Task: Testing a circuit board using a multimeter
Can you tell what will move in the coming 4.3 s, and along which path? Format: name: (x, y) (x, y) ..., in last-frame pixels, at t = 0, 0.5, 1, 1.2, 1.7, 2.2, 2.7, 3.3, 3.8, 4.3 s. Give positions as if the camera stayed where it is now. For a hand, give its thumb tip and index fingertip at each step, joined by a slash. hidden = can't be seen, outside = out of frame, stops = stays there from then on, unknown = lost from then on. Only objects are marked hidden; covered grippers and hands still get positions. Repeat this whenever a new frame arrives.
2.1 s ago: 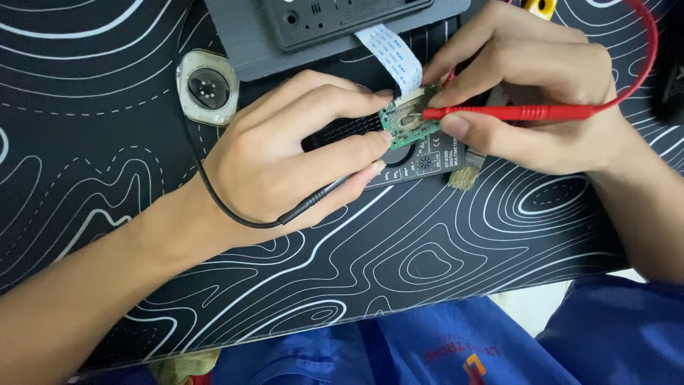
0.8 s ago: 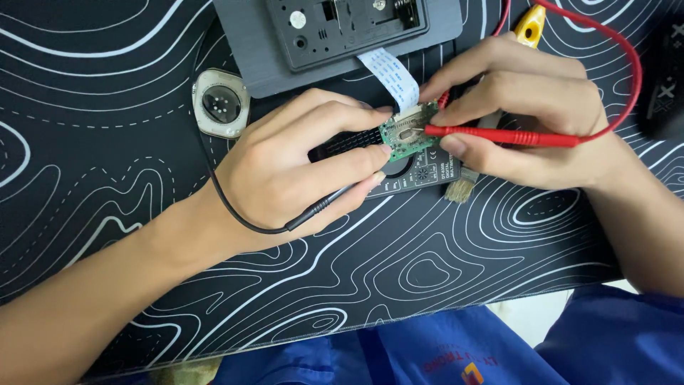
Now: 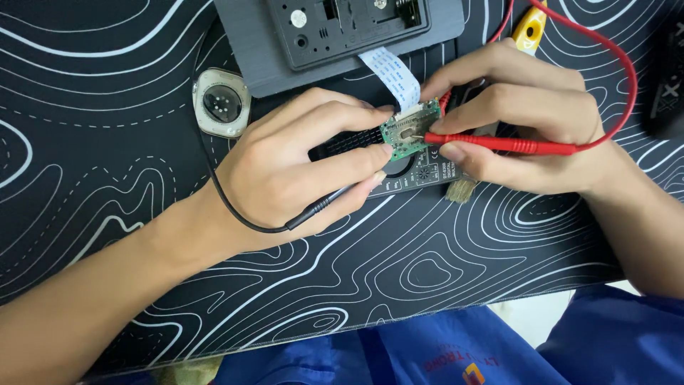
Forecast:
red multimeter probe: (500, 143) (494, 145) (487, 147) (497, 144) (490, 149) (498, 144) (495, 146) (491, 149) stops
right hand: (443, 144)/(442, 134) (441, 149)/(434, 135) (438, 154)/(427, 133) (441, 146)/(440, 132) (437, 151)/(429, 135) (440, 146)/(439, 133) (438, 151)/(437, 135) (436, 152)/(433, 130) (433, 152)/(426, 137) (434, 154)/(427, 139)

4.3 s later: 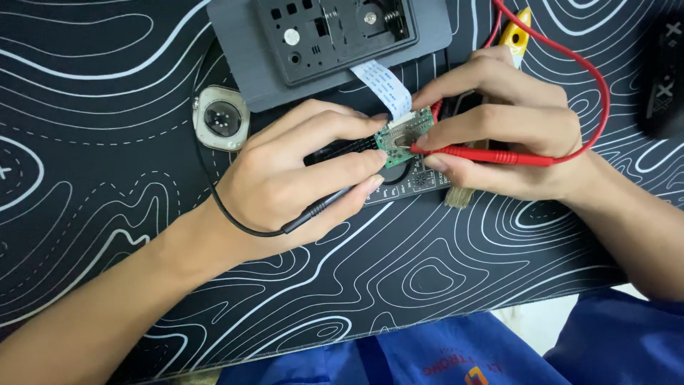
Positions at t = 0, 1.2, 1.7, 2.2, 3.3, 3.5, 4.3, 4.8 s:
red multimeter probe: (482, 155) (478, 158) (483, 155) (478, 156) (478, 159) (477, 159) (509, 128) (492, 138)
right hand: (429, 161)/(422, 147) (427, 161)/(419, 146) (430, 159)/(426, 147) (427, 161)/(418, 142) (423, 162)/(413, 141) (423, 162)/(411, 143) (459, 142)/(465, 117) (448, 150)/(447, 133)

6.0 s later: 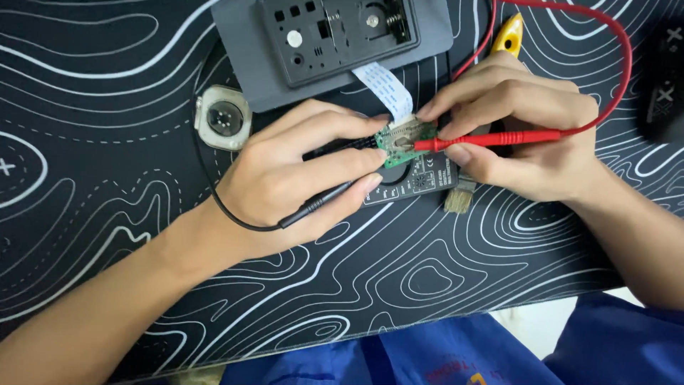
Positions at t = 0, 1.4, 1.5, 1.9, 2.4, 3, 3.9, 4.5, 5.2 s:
red multimeter probe: (487, 140) (484, 119) (485, 114) (482, 106) (497, 100) (488, 110) (495, 108) (492, 113) (500, 118)
right hand: (442, 146)/(442, 136) (434, 121)/(443, 129) (434, 115)/(447, 128) (426, 112)/(442, 125) (445, 93)/(450, 100) (434, 100)/(451, 114) (447, 87)/(463, 110) (439, 96)/(446, 110) (465, 107)/(458, 100)

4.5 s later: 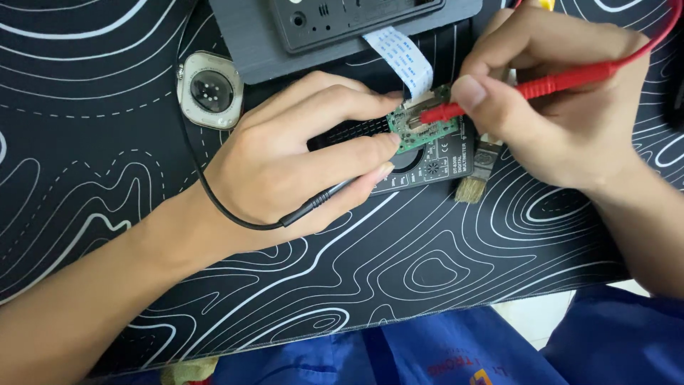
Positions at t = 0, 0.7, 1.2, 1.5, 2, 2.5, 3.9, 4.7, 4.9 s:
red multimeter probe: (518, 92) (525, 97) (520, 109) (519, 106) (547, 110) (534, 106) (518, 141) stops
black multimeter probe: (330, 192) (327, 190) (324, 188) (323, 187) (327, 183) (321, 176) (320, 215) (336, 195) (336, 193)
left hand: (387, 156)/(390, 142) (385, 158)/(389, 142) (385, 155)/(390, 139) (383, 157)/(388, 141) (386, 154)/(390, 139) (378, 152)/(379, 135) (397, 175)/(385, 151) (405, 162)/(393, 134) (404, 164)/(391, 135)
right hand: (458, 71)/(464, 87) (486, 84)/(476, 76) (468, 98)/(471, 87) (470, 93)/(468, 86) (499, 99)/(501, 90) (494, 88)/(495, 86) (468, 136)/(470, 122) (464, 130)/(471, 119) (463, 131)/(469, 125)

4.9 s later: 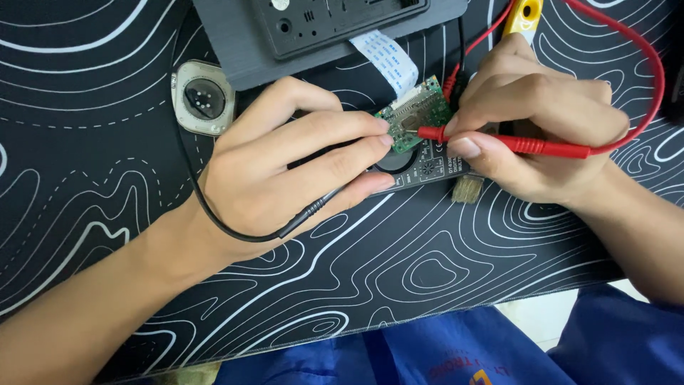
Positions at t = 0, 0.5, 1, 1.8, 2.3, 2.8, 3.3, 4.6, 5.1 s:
red multimeter probe: (503, 142) (498, 144) (489, 155) (525, 129) (509, 143) (503, 142) (502, 142) (496, 119) (497, 92)
left hand: (393, 167)/(379, 139) (392, 155)/(384, 136) (387, 157)/(381, 136) (382, 159)/(379, 139) (390, 177)/(382, 158) (376, 156)/(384, 138) (375, 149)/(385, 137) (376, 146)/(384, 135) (375, 140)/(383, 135)
right hand: (453, 132)/(459, 126) (447, 138)/(450, 129) (433, 159)/(434, 149) (474, 119)/(479, 113) (456, 138)/(460, 137) (446, 136)/(453, 139) (446, 133)/(455, 134) (430, 138)/(443, 116) (433, 107)/(444, 93)

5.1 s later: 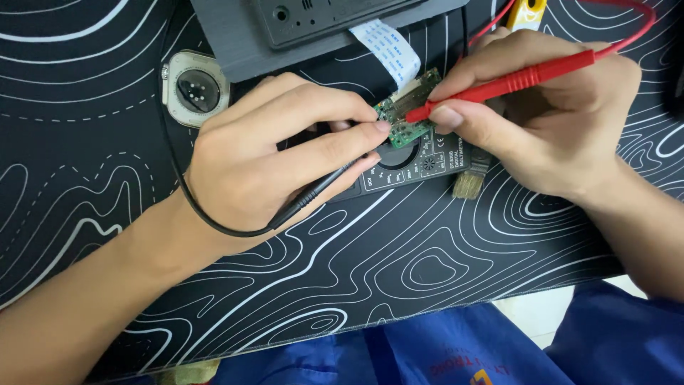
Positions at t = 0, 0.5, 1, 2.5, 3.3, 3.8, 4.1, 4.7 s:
red multimeter probe: (500, 86) (500, 82) (499, 83) (498, 84) (500, 90) (500, 101) (503, 109) (502, 108)
left hand: (375, 135)/(384, 129) (378, 137)/(384, 129) (389, 158)/(373, 128) (381, 150)/(377, 134) stops
right hand: (434, 101)/(446, 87) (430, 101)/(443, 89) (430, 102)/(443, 89) (429, 105)/(442, 92) (432, 107)/(441, 95) (432, 125)/(434, 90) (454, 117)/(436, 97) (452, 121)/(443, 101)

